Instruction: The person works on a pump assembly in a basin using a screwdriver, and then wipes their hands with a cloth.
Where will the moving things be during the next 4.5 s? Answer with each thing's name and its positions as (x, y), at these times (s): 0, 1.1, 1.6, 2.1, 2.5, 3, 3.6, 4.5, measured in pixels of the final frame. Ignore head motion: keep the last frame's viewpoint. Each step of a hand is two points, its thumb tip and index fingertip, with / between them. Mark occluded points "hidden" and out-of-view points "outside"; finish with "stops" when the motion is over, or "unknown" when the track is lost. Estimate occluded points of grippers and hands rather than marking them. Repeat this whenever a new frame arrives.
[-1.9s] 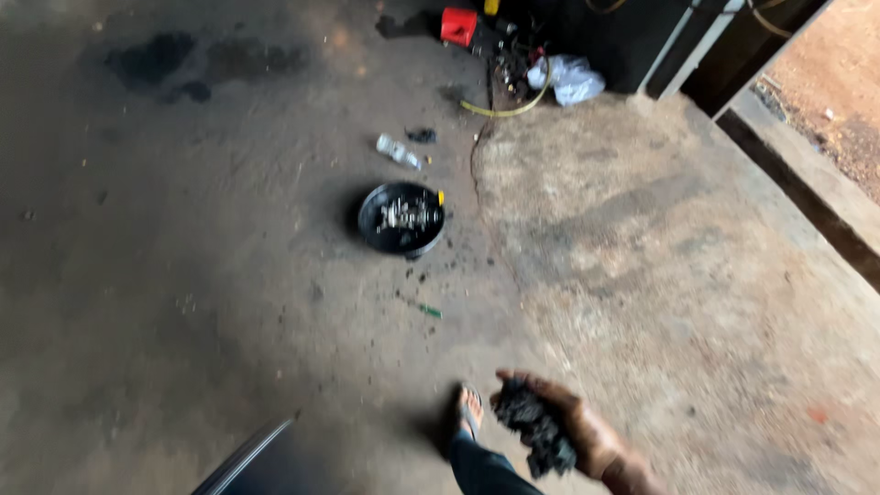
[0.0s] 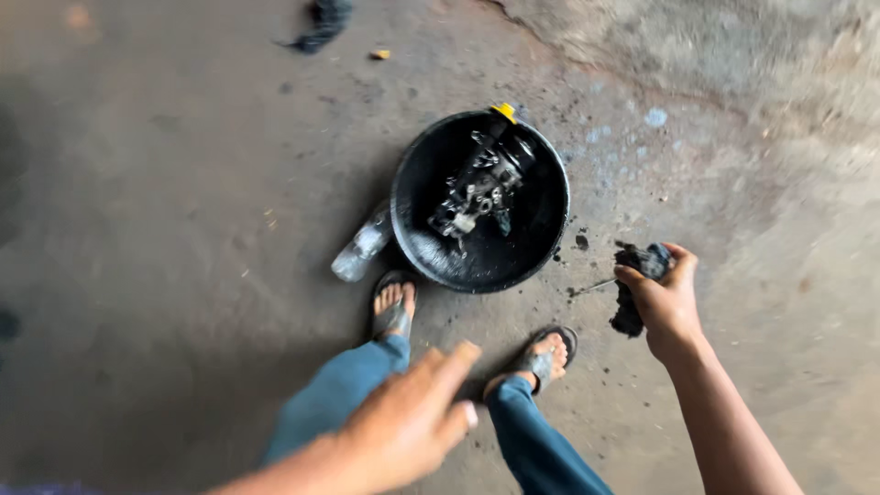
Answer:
dark cotton waste rag: (638, 282) (510, 255) stops
green-handled screwdriver: (602, 283) (602, 283) (589, 320) (435, 87) (426, 64) (415, 48) (416, 69) (409, 80)
right hand: (629, 266)/(667, 245) (587, 317)/(594, 329) (598, 379)/(592, 380) (476, 228)/(480, 225) (471, 216)/(472, 215) (477, 219)/(480, 216) (458, 218)/(464, 211) (453, 219)/(456, 210)

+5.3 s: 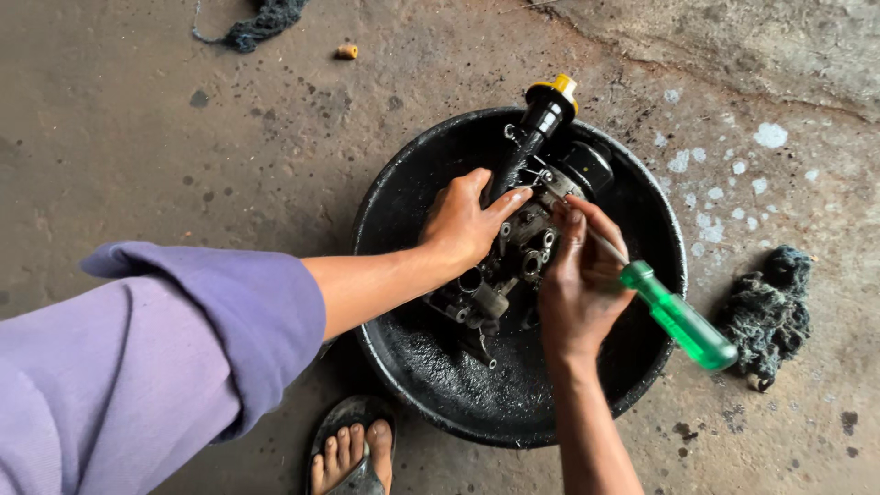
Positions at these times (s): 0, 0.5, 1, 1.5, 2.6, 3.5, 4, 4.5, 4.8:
green-handled screwdriver: (638, 278) (618, 262) (579, 271) (665, 286) (635, 295) (636, 269) stops
left hand: (528, 191)/(496, 202) (521, 196)/(494, 193) (521, 196)/(496, 192) (519, 199)/(489, 199) (525, 208)/(492, 190) stops
right hand: (563, 219)/(566, 204) (544, 205)/(542, 191) (529, 198)/(529, 185) (588, 225)/(588, 209) (573, 238)/(573, 222) (574, 206)/(578, 199) (573, 206)/(576, 198) (573, 217)/(574, 210) (569, 215)/(571, 208)

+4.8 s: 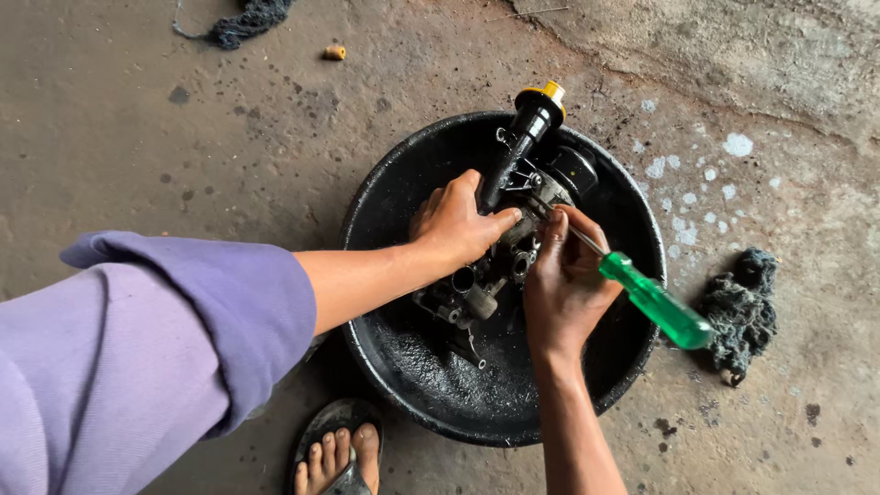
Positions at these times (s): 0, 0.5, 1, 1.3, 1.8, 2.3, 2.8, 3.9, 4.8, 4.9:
green-handled screwdriver: (617, 267) (610, 268) (607, 275) (636, 302) (644, 324) (633, 329) (624, 339) (663, 333) (667, 318) (668, 299)
left hand: (519, 215)/(479, 193) (521, 216)/(480, 183) (521, 218)/(482, 196) (523, 219)/(486, 198) (515, 217)/(478, 170) (520, 229)/(517, 191) (523, 248)/(518, 183) (523, 248)/(512, 183) (525, 247)/(521, 190) (524, 248)/(521, 191)
right hand: (559, 220)/(561, 213) (555, 224)/(557, 217) (548, 223)/(549, 216) (573, 236)/(574, 229) (587, 260)/(591, 244) (580, 273)/(583, 256) (578, 282)/(582, 262) (601, 283)/(601, 268) (595, 263)/(597, 253) (585, 245)/(591, 238)

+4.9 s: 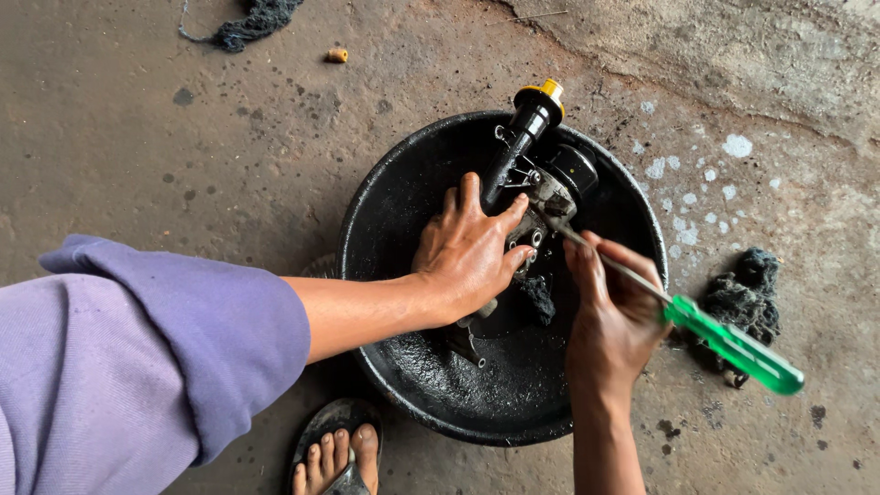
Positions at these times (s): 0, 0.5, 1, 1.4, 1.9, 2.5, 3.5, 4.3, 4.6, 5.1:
green-handled screwdriver: (677, 309) (599, 260) (593, 254) (616, 279) (601, 278) (625, 262) (646, 277) (745, 311) (714, 295) (728, 283)
left hand: (526, 255)/(523, 196) (521, 255)/(522, 199) (503, 254)/(519, 203) (522, 256)/(522, 205) (514, 261)/(521, 206) (521, 255)/(517, 206) (525, 257)/(519, 206) (525, 265)/(517, 201) (529, 290)/(526, 222) (531, 251)/(547, 191)
right hand: (589, 252)/(596, 245) (539, 215)/(547, 208) (542, 211)/(549, 207) (546, 215)/(554, 213) (541, 213)/(549, 211) (561, 202)/(568, 200) (567, 223)/(573, 222) (643, 240)/(643, 239) (653, 236)/(644, 217) (662, 231)/(643, 220)

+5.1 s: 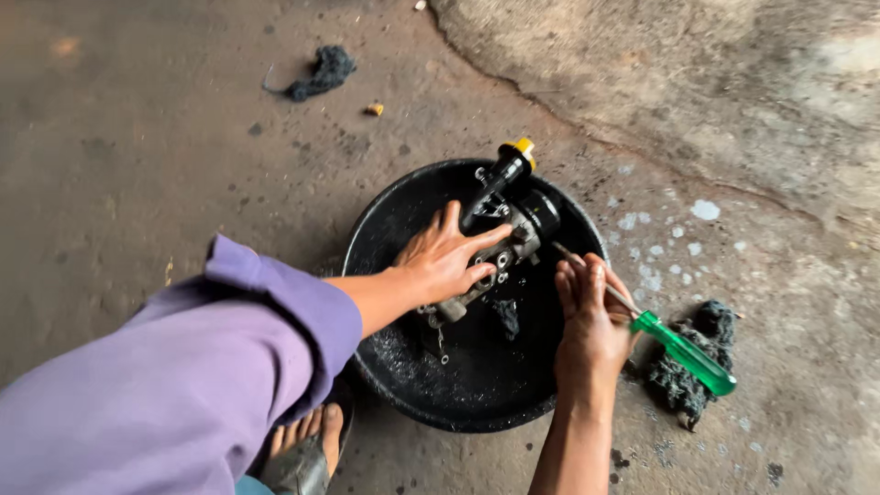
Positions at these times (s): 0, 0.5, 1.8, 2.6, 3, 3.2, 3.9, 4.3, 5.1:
green-handled screwdriver: (646, 322) (650, 319) (627, 353) (594, 341) (593, 341) (587, 338) (550, 337) (529, 330) (536, 327)
left hand: (492, 272)/(512, 226) (499, 274)/(524, 235) (479, 274)/(480, 221) (469, 297)/(463, 224) (469, 293)/(462, 235) (463, 295)/(466, 235) (417, 309)/(485, 239) stops
right hand: (596, 270)/(587, 261) (605, 267)/(596, 256) (578, 294)/(579, 282) (530, 293)/(535, 286) (529, 297)/(539, 293) (521, 295)/(532, 289) (487, 295)/(493, 284) (469, 288)/(472, 280) (469, 287)/(470, 283)

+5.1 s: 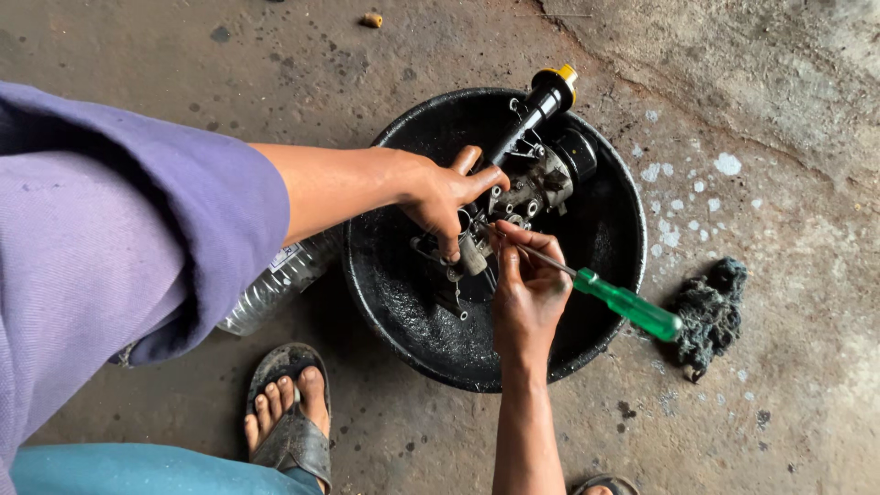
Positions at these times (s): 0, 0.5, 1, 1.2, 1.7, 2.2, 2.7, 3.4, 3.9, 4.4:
green-handled screwdriver: (584, 281) (573, 289) (556, 299) (554, 295) (535, 302) (536, 290) (526, 299) (573, 297) (542, 288) (544, 292)
left hand: (439, 263)/(508, 185) (451, 258)/(509, 184) (460, 242)/(505, 182) (471, 239)/(504, 180) (468, 238)/(499, 180) (475, 234)/(499, 181) (467, 235)/(498, 183) (459, 241)/(495, 180) (464, 243)/(500, 181) (471, 240)/(500, 180)
right hand: (505, 240)/(505, 235) (497, 245)/(497, 237) (494, 242)/(494, 235) (489, 238)/(491, 236) (483, 243)/(485, 242) (484, 234)/(487, 231) (486, 234)/(486, 235) (503, 239)/(504, 234) (500, 233)/(505, 222) (497, 231)/(497, 227)

